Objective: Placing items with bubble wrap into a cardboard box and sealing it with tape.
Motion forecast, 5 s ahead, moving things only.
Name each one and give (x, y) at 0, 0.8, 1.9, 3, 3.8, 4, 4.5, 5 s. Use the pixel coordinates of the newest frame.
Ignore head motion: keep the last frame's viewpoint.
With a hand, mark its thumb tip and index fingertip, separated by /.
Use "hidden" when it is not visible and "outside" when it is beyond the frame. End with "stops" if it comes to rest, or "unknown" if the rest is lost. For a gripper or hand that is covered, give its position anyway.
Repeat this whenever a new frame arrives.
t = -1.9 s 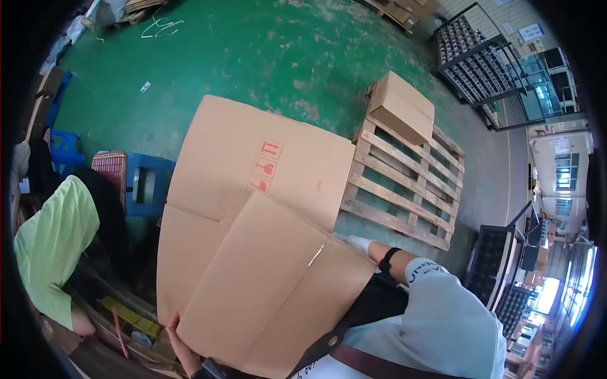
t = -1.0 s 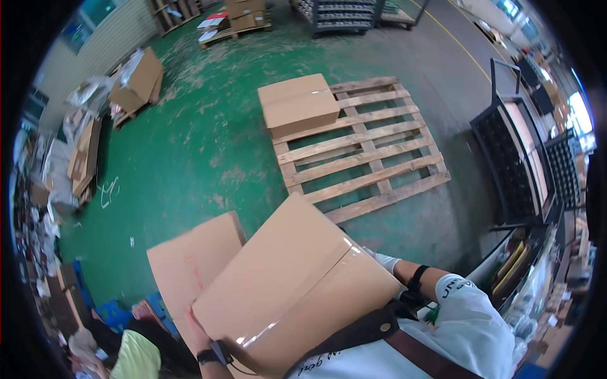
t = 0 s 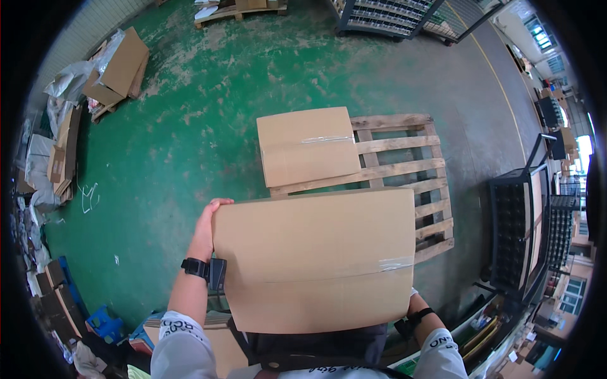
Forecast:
sealed cardboard box: (318, 261) (318, 219) stops
foldable cardboard box with red symbols: (218, 346) (218, 346) (218, 346) (218, 371) (216, 376) (223, 376) outside outside
left hand: (216, 203)/(229, 203) (253, 196)/(253, 198) (280, 256)/(287, 257) (255, 361)/(242, 365) outside outside outside outside

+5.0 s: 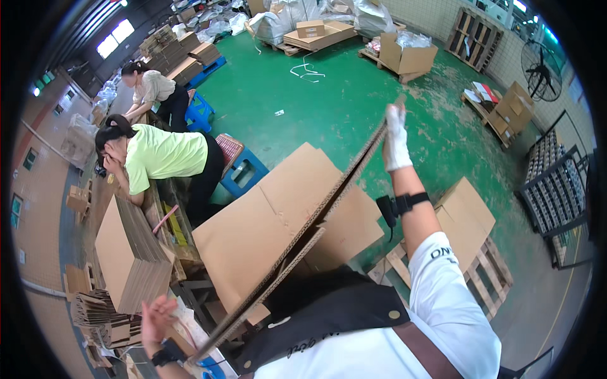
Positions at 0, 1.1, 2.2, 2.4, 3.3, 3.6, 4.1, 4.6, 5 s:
foldable cardboard box with red symbols: (308, 232) (252, 212) (262, 237) (262, 223) (258, 229) (220, 241) (211, 251) (266, 241) (259, 235)
blue tape dispenser: (211, 368) (211, 368) (211, 368) (211, 368) (211, 368) (212, 369) (217, 350) (180, 328) (230, 225)
left hand: (141, 302)/(166, 299) (160, 276)/(167, 279) (228, 316)/(229, 295) (218, 239)/(203, 223) (202, 248)/(196, 245) (189, 255)/(182, 255) (178, 288)/(176, 288) (185, 291)/(183, 287) (196, 258)/(189, 255)
right hand: (392, 107)/(404, 107) (330, 134)/(318, 118) (308, 180)/(290, 169) (300, 179)/(290, 178) (203, 296)/(196, 285) outside/(217, 373) (215, 348)/(214, 349) (167, 325)/(157, 316) (236, 229)/(219, 210)

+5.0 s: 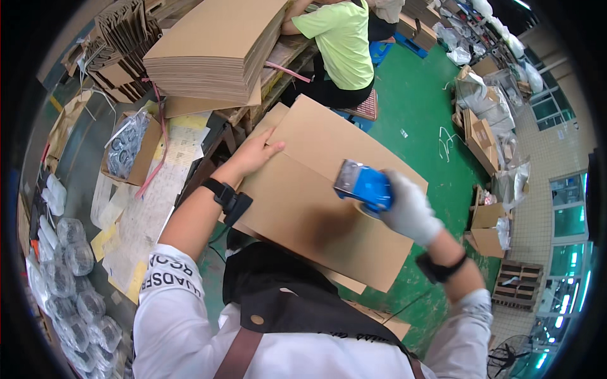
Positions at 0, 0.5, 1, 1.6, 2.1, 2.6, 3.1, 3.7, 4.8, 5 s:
foldable cardboard box with red symbols: (327, 194) (334, 192) (334, 192) (334, 192) (335, 198) (327, 194) (338, 203) (335, 193) (331, 186) (329, 201)
blue tape dispenser: (363, 187) (364, 195) (364, 199) (328, 176) (288, 156) (336, 183) (414, 245) (424, 229) (144, 208) (127, 225)
left hand: (286, 145)/(276, 129) (340, 158)/(344, 171) (346, 178)/(349, 184) (295, 153)/(295, 155) (263, 142)/(264, 142) (310, 152)/(316, 138) (297, 152)/(308, 131) (248, 118)/(265, 134) (155, 234)/(148, 219) (134, 244)/(121, 234)
right hand: (372, 203)/(382, 175) (375, 208)/(380, 189) (379, 214)/(382, 193) (346, 200)/(336, 162) (305, 180)/(306, 142) (351, 194)/(352, 199) (415, 248)/(418, 252) (415, 231)/(415, 236) (333, 273)/(339, 238) (356, 285)/(358, 278)

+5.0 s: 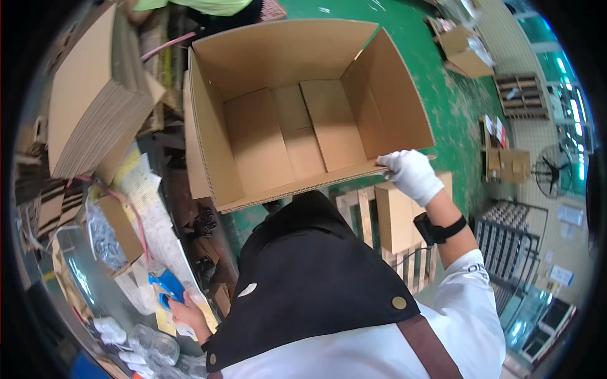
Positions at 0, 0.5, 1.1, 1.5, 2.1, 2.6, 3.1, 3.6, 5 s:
foldable cardboard box with red symbols: (303, 114) (424, 228) (379, 217) (377, 223) (401, 248) (484, 201) (342, 115) (362, 134) hidden
left hand: (186, 293)/(171, 297) (251, 235)/(240, 216) (364, 214)/(347, 211) (351, 228)/(338, 219) (379, 261)/(367, 240) (426, 206)/(419, 212) (220, 172)/(231, 171) (372, 203)/(364, 189) (416, 173)/(413, 167)
right hand: (387, 176)/(384, 168) (428, 285)/(429, 281) (358, 271)/(360, 267) (349, 266)/(351, 264) (361, 295)/(360, 297) (440, 267)/(440, 257) (348, 163)/(346, 161) (399, 264)/(396, 264) (386, 249)/(382, 250)

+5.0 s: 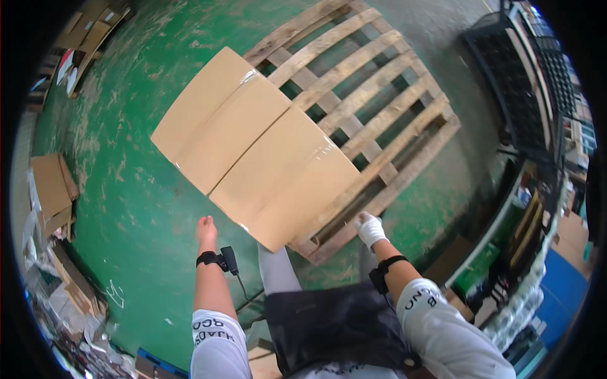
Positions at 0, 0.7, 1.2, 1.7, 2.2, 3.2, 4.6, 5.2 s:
sealed cardboard box: (285, 178) (280, 176) (302, 199) (319, 183) (334, 188) (327, 187) (353, 189) (342, 182)
left hand: (211, 214)/(206, 215) (202, 201)/(204, 203) (254, 267)/(258, 266) (326, 263)/(324, 268) (306, 128)/(292, 128) (280, 122)/(273, 125) (326, 108)/(312, 107) (306, 143)/(296, 139)
right hand: (358, 219)/(360, 215) (349, 166)/(351, 168) (345, 150)/(352, 151) (343, 138)/(343, 131) (355, 235)/(346, 231) (323, 246)/(310, 246) (339, 243)/(329, 239) (393, 172)/(394, 171)

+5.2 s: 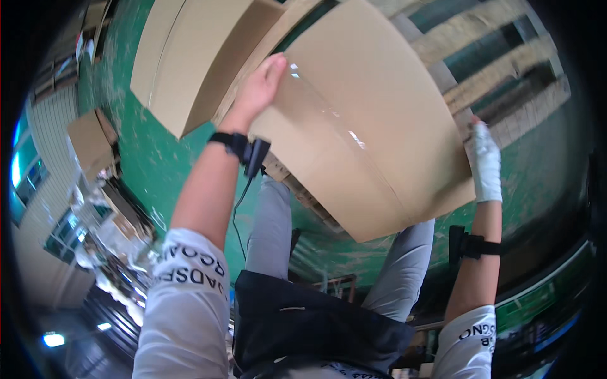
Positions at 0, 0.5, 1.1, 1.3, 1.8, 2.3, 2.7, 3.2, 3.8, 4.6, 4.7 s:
sealed cardboard box: (365, 128) (342, 142) (293, 170) (289, 160) (224, 182) (210, 140) stops
sealed cardboard box: (194, 57) (194, 57) (194, 57) (194, 57) (194, 57) (194, 57) (208, 49) (214, 59) (237, 63) (244, 75) (245, 78)
left hand: (290, 53)/(288, 50) (271, 92)/(264, 86) (233, 184)/(238, 187) (255, 187)/(268, 184) (200, 165)/(210, 163) (151, 113)/(162, 123) (145, 84)/(155, 80) (144, 87)/(154, 79) (150, 96)/(157, 91) (177, 103)/(195, 96) (176, 104)/(190, 95)
right hand: (472, 131)/(474, 130) (435, 126)/(440, 132) (379, 154)/(396, 150) (320, 115)/(339, 78) (246, 13)/(274, 10) outside outside/(302, 5) (314, 5)/(318, 16) (350, 11)/(353, 25) outside outside

